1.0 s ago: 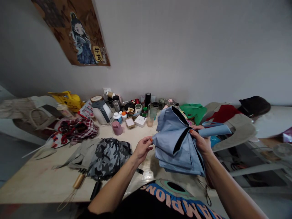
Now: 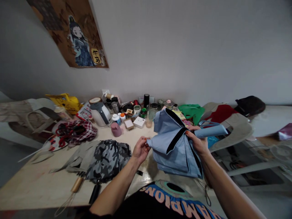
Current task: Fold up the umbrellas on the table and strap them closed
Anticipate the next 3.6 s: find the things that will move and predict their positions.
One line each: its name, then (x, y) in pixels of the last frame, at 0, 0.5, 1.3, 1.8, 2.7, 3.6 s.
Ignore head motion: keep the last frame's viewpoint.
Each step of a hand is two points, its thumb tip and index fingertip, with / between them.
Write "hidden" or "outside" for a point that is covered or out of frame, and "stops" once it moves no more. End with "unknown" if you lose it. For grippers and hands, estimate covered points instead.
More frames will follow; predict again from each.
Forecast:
light blue folding umbrella: (177, 144) (179, 146) (182, 147) (182, 148) (166, 132) (155, 128)
left hand: (147, 139)/(145, 141) (151, 149)/(150, 149) (151, 145)/(150, 150) (147, 145)/(146, 144) (160, 141)/(158, 145) (161, 144)/(159, 147)
right hand: (186, 131)/(189, 131) (184, 135)/(186, 135) (183, 149)/(186, 145) (184, 146)/(186, 143) (156, 157)/(155, 154) (171, 141)/(177, 128)

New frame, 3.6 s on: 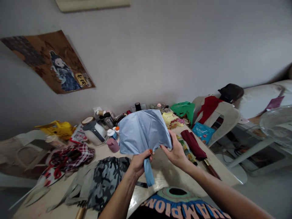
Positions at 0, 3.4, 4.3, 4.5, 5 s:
light blue folding umbrella: (145, 135) (144, 161) (148, 163) (150, 164) (152, 165)
left hand: (153, 150)/(152, 153) (130, 181)/(130, 175) (133, 180)/(133, 176) (133, 181)/(135, 177) (133, 183)/(135, 182)
right hand: (162, 144)/(165, 130) (168, 142)/(163, 137) (163, 139)/(160, 140) (168, 143)/(164, 143) (165, 138)/(157, 134)

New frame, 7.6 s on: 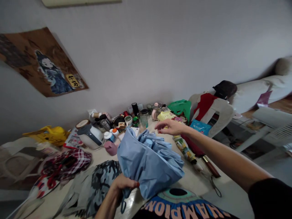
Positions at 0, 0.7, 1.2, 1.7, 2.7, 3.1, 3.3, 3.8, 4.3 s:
light blue folding umbrella: (148, 163) (141, 153) (137, 156) (134, 153) (144, 156) (145, 151) (139, 146) (141, 142) (142, 145)
left hand: (137, 185)/(134, 183) (141, 172)/(136, 178) (137, 172)/(132, 179) (136, 171)/(131, 181) unknown
right hand: (160, 133)/(155, 131) (163, 150)/(162, 138) (170, 153)/(174, 155) (171, 146)/(169, 138) (163, 164)/(164, 164) (166, 148)/(166, 149) (170, 142)/(166, 133) (162, 148)/(163, 134) (161, 149)/(168, 131)

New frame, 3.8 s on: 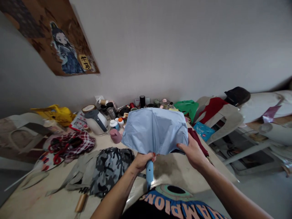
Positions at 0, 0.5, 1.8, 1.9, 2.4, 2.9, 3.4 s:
light blue folding umbrella: (154, 134) (156, 136) (192, 137) (186, 136) (186, 143) (170, 131) (173, 131)
right hand: (177, 142)/(178, 129) (179, 142)/(185, 127) (169, 138)/(164, 134) (184, 139)/(174, 133) (168, 138)/(166, 131) (201, 116)/(189, 115) (192, 125)/(186, 123)

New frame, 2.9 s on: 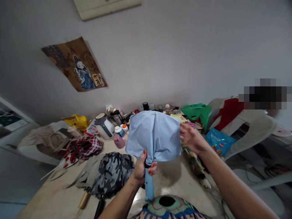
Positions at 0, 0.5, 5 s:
light blue folding umbrella: (153, 138) (158, 138) (165, 133)
left hand: (146, 150)/(151, 167) (149, 149)/(161, 166) unknown
right hand: (184, 123)/(177, 121) (177, 132)/(175, 130) (167, 156)/(165, 158)

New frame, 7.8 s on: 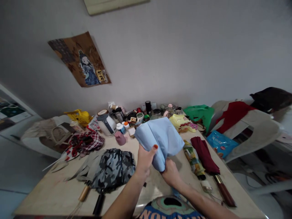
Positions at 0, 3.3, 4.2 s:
light blue folding umbrella: (160, 141) (148, 149) (149, 153)
left hand: (157, 143)/(151, 138) (144, 139)/(145, 140) (138, 133)/(137, 130)
right hand: (163, 169)/(161, 166) (163, 162)/(161, 151) (171, 159)/(167, 148)

